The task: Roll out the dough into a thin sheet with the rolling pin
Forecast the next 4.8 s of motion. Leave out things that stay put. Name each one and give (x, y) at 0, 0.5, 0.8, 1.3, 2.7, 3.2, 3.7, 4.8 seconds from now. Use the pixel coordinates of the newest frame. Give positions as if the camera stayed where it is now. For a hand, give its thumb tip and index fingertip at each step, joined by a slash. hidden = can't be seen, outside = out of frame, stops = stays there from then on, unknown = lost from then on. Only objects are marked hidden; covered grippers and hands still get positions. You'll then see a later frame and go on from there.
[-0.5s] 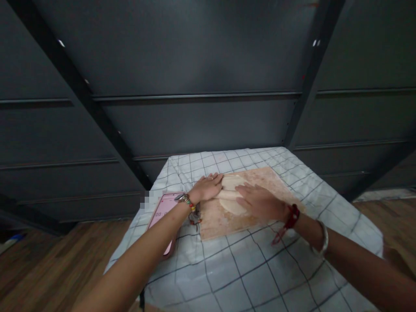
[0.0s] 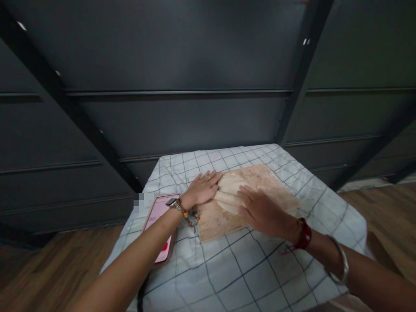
wooden rolling pin: (231, 199) (232, 200) (229, 208) (229, 211) (238, 198) (238, 200) (240, 193) (239, 198)
left hand: (218, 185)/(222, 173) (219, 185)/(223, 173) (217, 187)/(221, 175) (217, 189)/(220, 176) (227, 181)/(230, 167) (225, 182)/(229, 167) (225, 184)/(225, 170) (221, 191)/(221, 177)
right hand: (241, 205)/(237, 194) (243, 205)/(239, 197) (238, 220)/(233, 202) (237, 218)/(231, 203) (252, 206)/(245, 194) (254, 204)/(247, 196) (254, 200)/(246, 200) (250, 201)/(241, 192)

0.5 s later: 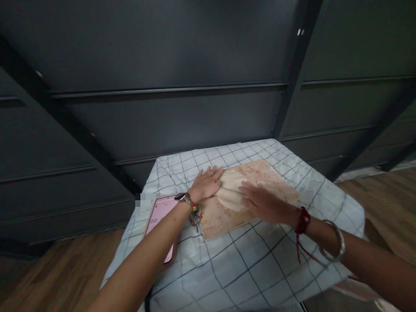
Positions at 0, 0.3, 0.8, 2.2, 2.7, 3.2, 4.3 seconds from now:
wooden rolling pin: (233, 196) (230, 204) (230, 207) (238, 194) (239, 196) (241, 189) (239, 194)
left hand: (218, 183)/(222, 170) (217, 184)/(220, 171) (217, 186)/(219, 173) (226, 178)/(229, 163) (225, 179)/(227, 164) (225, 180)/(224, 167) (221, 188)/(220, 174)
right hand: (244, 200)/(239, 192) (240, 216)/(234, 198) (239, 214)/(232, 199) (253, 201)/(245, 189) (255, 199)/(248, 191) (255, 195)/(247, 195) (251, 196)/(242, 188)

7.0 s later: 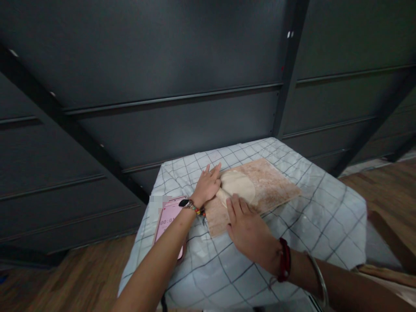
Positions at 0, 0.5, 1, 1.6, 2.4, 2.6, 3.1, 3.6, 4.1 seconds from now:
wooden rolling pin: (229, 203) (224, 208) (236, 193) (234, 199) (229, 208) (230, 214) (238, 189) (238, 186) (239, 190)
left hand: (217, 180)/(219, 165) (207, 187)/(207, 176) (220, 175)/(221, 158) (226, 175)/(228, 161) (215, 186)/(217, 172) (210, 191)/(211, 177) (218, 180)/(219, 165) (224, 179)/(221, 167) (225, 185)/(221, 174)
right hand: (231, 222)/(229, 200) (218, 237)/(211, 219) (252, 207)/(234, 200) (243, 217)/(238, 199) (239, 232)/(229, 215) (236, 238)/(226, 224) (262, 193)/(245, 191) (249, 172)/(243, 172) (254, 178)/(243, 174)

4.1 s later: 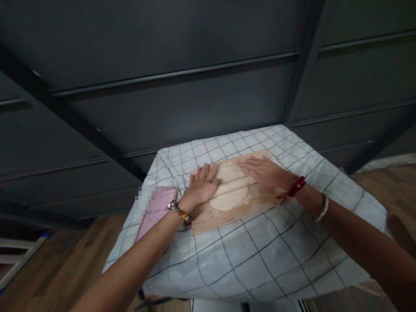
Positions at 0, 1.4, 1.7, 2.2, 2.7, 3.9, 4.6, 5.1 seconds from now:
wooden rolling pin: (232, 185) (251, 209) (231, 178) (224, 179) (232, 187) (249, 220) (229, 176) (232, 181)
left hand: (217, 179)/(214, 165) (228, 214)/(221, 188) (213, 169)/(208, 154) (209, 166)/(206, 156) (216, 181)/(214, 168) (228, 237)/(224, 209) (212, 170)/(212, 162) (218, 175)/(217, 164)
right hand: (250, 174)/(238, 168) (285, 201)/(269, 191) (253, 176)/(245, 174) unknown

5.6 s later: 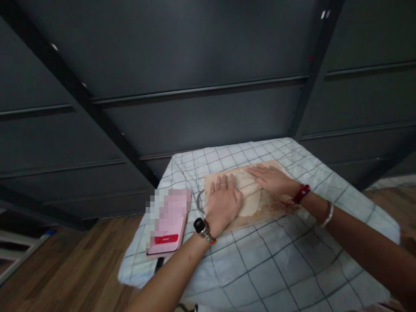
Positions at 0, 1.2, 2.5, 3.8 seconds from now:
wooden rolling pin: (248, 190) (256, 210) (240, 181) (248, 204)
left hand: (235, 191)/(231, 177) (258, 236)/(252, 209) (227, 172)/(223, 164) (240, 216)/(234, 195)
right hand: (256, 179)/(246, 173) (278, 206)/(270, 196) (246, 172)/(244, 168) (270, 214)/(267, 197)

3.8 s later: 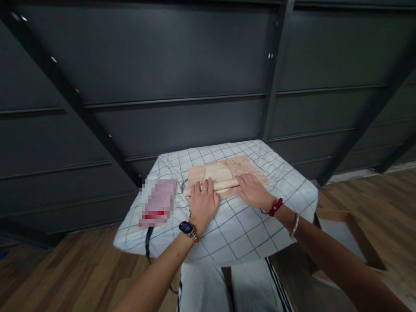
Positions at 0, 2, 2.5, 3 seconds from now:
wooden rolling pin: (221, 185) (210, 169) (216, 177) (220, 171)
left hand: (214, 193)/(210, 179) (198, 157)/(200, 156) (207, 173)/(208, 169) (210, 162)/(211, 156)

